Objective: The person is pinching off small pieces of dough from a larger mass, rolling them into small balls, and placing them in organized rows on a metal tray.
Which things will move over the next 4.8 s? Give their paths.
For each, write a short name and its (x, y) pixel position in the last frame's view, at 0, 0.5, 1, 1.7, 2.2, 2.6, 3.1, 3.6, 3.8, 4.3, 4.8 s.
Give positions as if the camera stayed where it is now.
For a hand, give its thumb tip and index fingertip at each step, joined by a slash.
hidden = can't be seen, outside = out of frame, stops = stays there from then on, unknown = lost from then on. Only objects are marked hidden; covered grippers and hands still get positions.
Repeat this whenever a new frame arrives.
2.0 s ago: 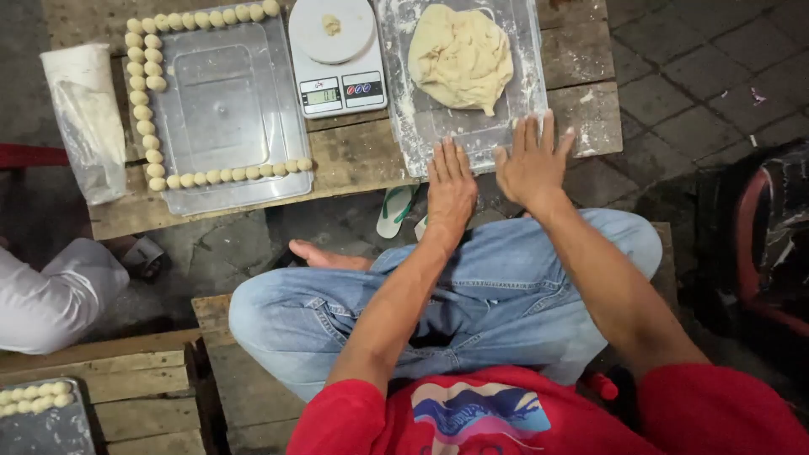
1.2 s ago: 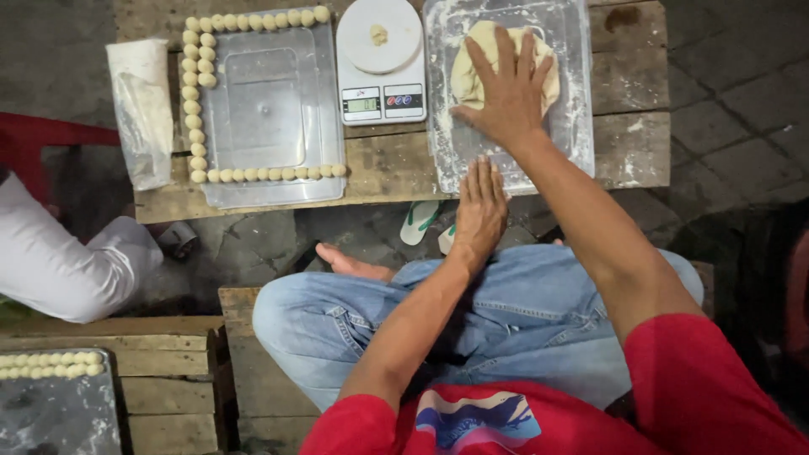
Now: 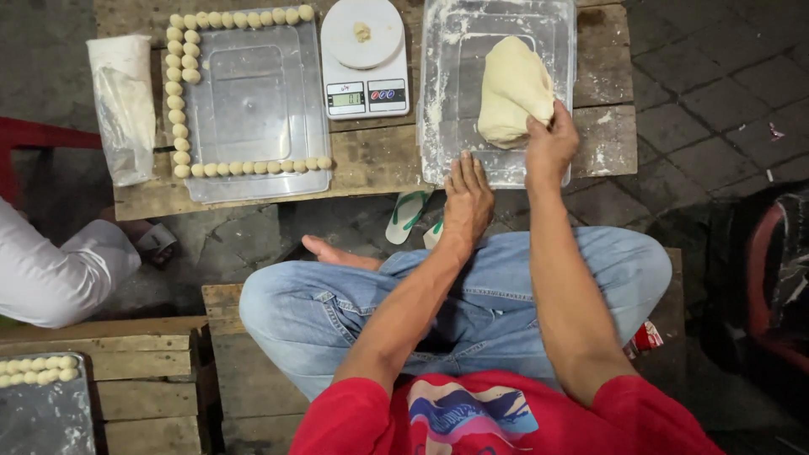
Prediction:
large dough mass: (514, 91) (509, 67) (495, 62) (488, 75) (504, 76) (491, 111) (486, 112) (483, 73) (489, 53) (487, 104) (482, 69)
flour-dusted clear plastic lid: (497, 86) (497, 85) (490, 84) (493, 83) (487, 84) (483, 91) (481, 87) (485, 76) stops
right hand: (528, 119)/(559, 97) (480, 57)/(550, 31) (493, 39)/(516, 50) (450, 88)/(465, 35) (510, 58)/(539, 51) (488, 153)/(490, 145) (444, 153)/(463, 99) (446, 41)/(466, 14) (468, 4)/outside (462, 150)/(475, 109) (444, 85)/(468, 33)

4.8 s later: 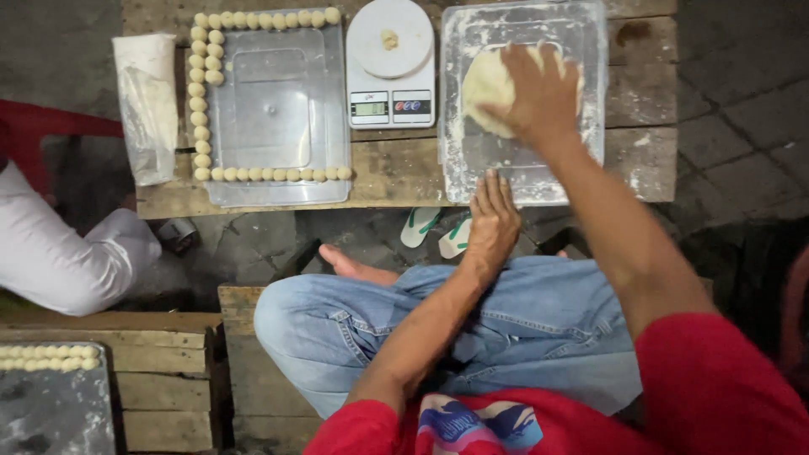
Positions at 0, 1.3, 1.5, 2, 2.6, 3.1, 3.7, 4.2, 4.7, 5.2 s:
large dough mass: (518, 88) (523, 107) (526, 102) (540, 128) (528, 122) (533, 98) (522, 127) (519, 112) (523, 107) (513, 108)
left hand: (502, 203)/(499, 177) (506, 207)/(499, 182) (507, 205)/(498, 181) (497, 208)/(498, 188) (503, 209)/(499, 185) (505, 207)/(502, 180) (503, 207)/(496, 182) (495, 209)/(494, 182) (484, 191)/(488, 181) (395, 59)/(379, 43)
right hand: (477, 105)/(507, 50) (472, 115)/(468, 80) (501, 88)/(515, 65) (544, 149)/(580, 127) (533, 100)/(561, 93) (569, 57)/(568, 49) (537, 132)/(547, 100) (488, 102)/(546, 78) (533, 131)/(562, 106) (523, 117)/(545, 92)

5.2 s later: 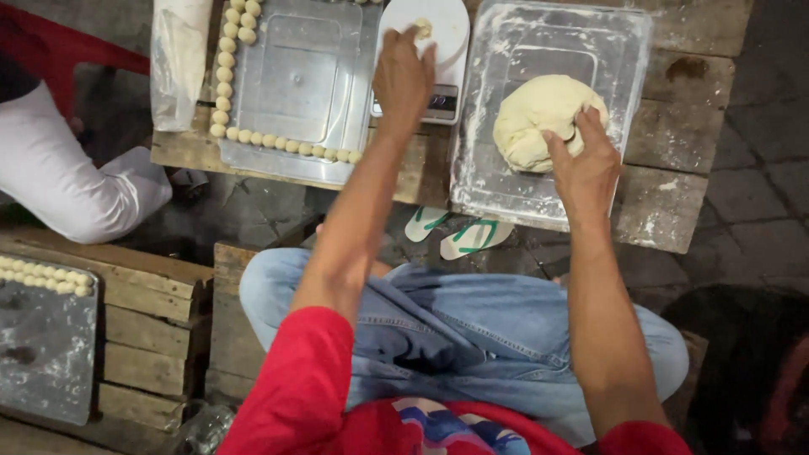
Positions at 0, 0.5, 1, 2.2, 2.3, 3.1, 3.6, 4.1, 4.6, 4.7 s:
small dough piece: (421, 28) (421, 34) (487, 139) (482, 108) (483, 109) (492, 117) (515, 126) (506, 129) (516, 131) (519, 134)
left hand: (429, 51)/(416, 31) (419, 39)/(420, 27) (481, 135)/(486, 133) (480, 115)/(478, 105) (481, 114)/(481, 105) (489, 127)/(489, 110) (503, 136)/(504, 126) (495, 123)/(494, 121) (499, 126)/(503, 127) (505, 135)/(506, 128)
right hand: (549, 139)/(578, 117) (566, 130)/(590, 113) (492, 143)/(502, 123) (555, 131)/(567, 120) (550, 135)/(567, 121) (524, 122)/(523, 117) (510, 141)/(528, 128) (511, 141)/(526, 129) (527, 132)/(541, 126) (530, 126)/(546, 124)

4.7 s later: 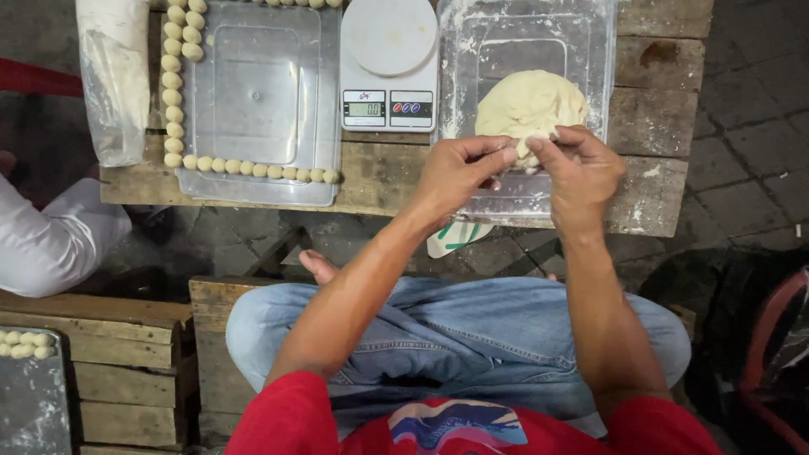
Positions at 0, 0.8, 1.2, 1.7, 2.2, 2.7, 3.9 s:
small dough piece: (526, 150) (517, 140) (516, 137) (509, 153) hidden hidden (467, 162)
left hand: (515, 156)/(513, 145) (511, 150)/(503, 136) (506, 143)/(502, 126) (496, 130)/(519, 122) (473, 125)/(534, 155) (499, 187)/(514, 178) (451, 121)/(499, 130)
right hand: (536, 140)/(551, 137) (515, 151)/(528, 139) (531, 142)/(544, 125) (493, 164)/(513, 150) (466, 214)/(475, 181) (487, 179)/(515, 138) (535, 142)/(541, 77)

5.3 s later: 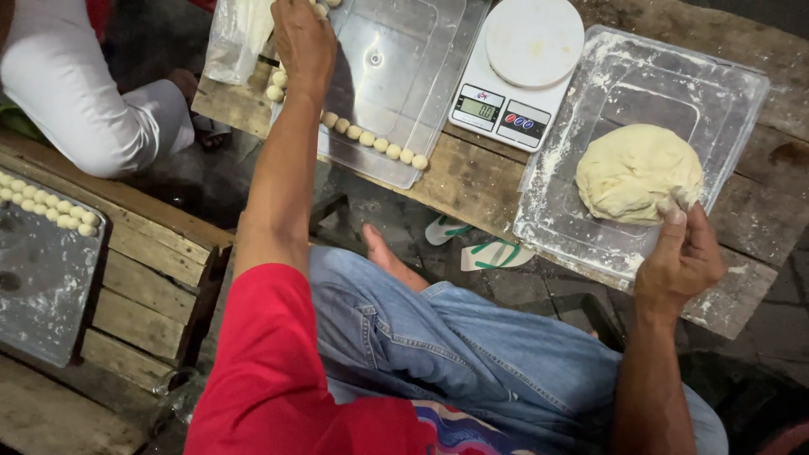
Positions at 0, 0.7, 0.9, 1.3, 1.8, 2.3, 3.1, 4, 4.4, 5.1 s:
small dough piece: hidden hidden hidden hidden hidden hidden (321, 26) (340, 9) stops
left hand: (315, 22)/outside (333, 13)/outside (338, 20)/outside (423, 130)/(413, 119) (429, 129)/(430, 129) (402, 84)/(398, 77) (325, 47)/(331, 33) (570, 213)/(590, 199) (590, 221)/(620, 202) (595, 222)/(631, 200)
right hand: (676, 215)/(682, 192) (671, 212)/(679, 195) (676, 216)/(685, 197) (675, 213)/(693, 207) (674, 216)/(691, 217) (677, 219)/(688, 215) (674, 216)/(688, 208) (657, 191)/(696, 170) (650, 183)/(674, 171) (668, 175)/(686, 165)

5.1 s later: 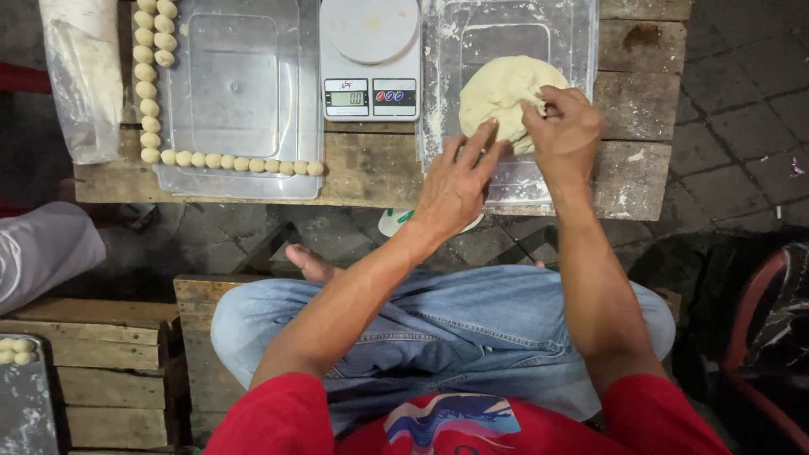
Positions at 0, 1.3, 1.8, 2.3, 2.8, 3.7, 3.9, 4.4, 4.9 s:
small dough piece: hidden (453, 88) (376, 30) stops
tiny pinch of dough: hidden hidden hidden hidden hidden hidden (497, 131) (471, 137) (445, 101)
left hand: (484, 173)/(503, 142) (455, 97)/(455, 79) (348, 13)/outside (478, 196)/(473, 183) (485, 176)/(482, 169) (473, 145)/(475, 126) (474, 135)/(471, 92) (474, 144)/(476, 126) (447, 107)/(443, 97)
right hand: (527, 108)/(539, 93) (562, 102)/(537, 81) (555, 102)/(556, 87) (554, 114)/(546, 109) (523, 108)/(546, 87) (537, 99)/(532, 103) (519, 124)/(505, 119) (496, 153)/(478, 129) (517, 128)/(496, 115)

